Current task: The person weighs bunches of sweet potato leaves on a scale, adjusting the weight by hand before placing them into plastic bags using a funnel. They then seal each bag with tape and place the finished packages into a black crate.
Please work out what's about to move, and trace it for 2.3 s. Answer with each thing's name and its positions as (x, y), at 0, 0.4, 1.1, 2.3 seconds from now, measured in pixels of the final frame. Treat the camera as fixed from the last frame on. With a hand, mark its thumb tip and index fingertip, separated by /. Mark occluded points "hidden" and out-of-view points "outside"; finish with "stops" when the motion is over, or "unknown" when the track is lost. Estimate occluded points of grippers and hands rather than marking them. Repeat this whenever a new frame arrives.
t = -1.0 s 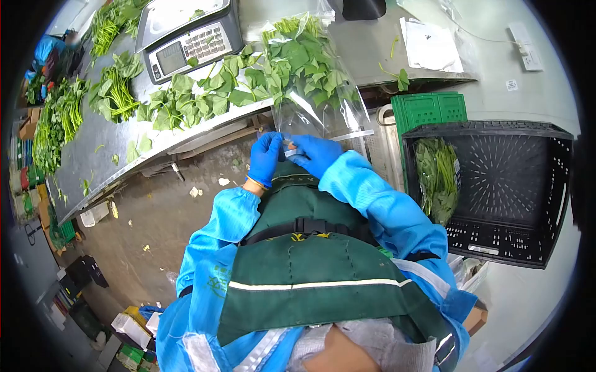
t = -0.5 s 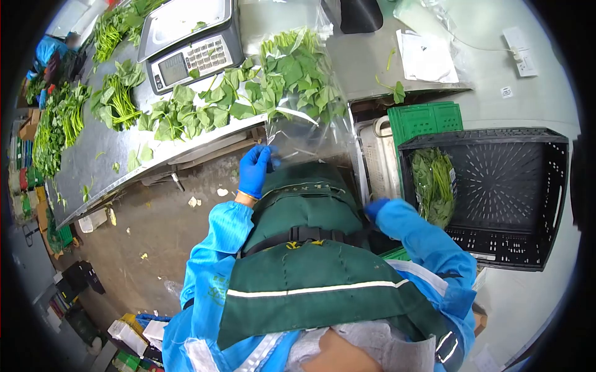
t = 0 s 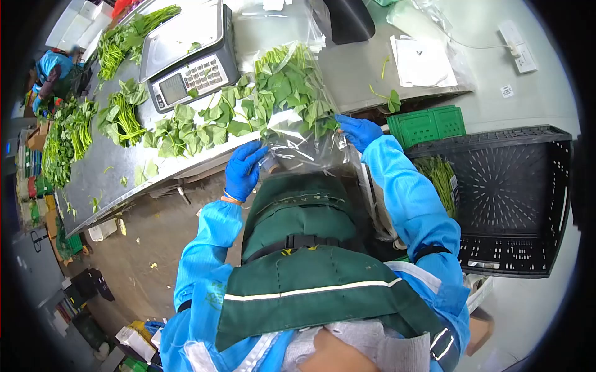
clear plastic bag of sweet potato leaves: (294, 100) (288, 103) (290, 99) (328, 92)
left hand: (259, 160)/(266, 149) (246, 132)/(250, 141) (243, 121)/(244, 125) (286, 85)/(300, 82)
right hand: (345, 134)/(339, 125) (337, 127)/(335, 130) (338, 122)/(338, 125) (398, 54)/(382, 58)

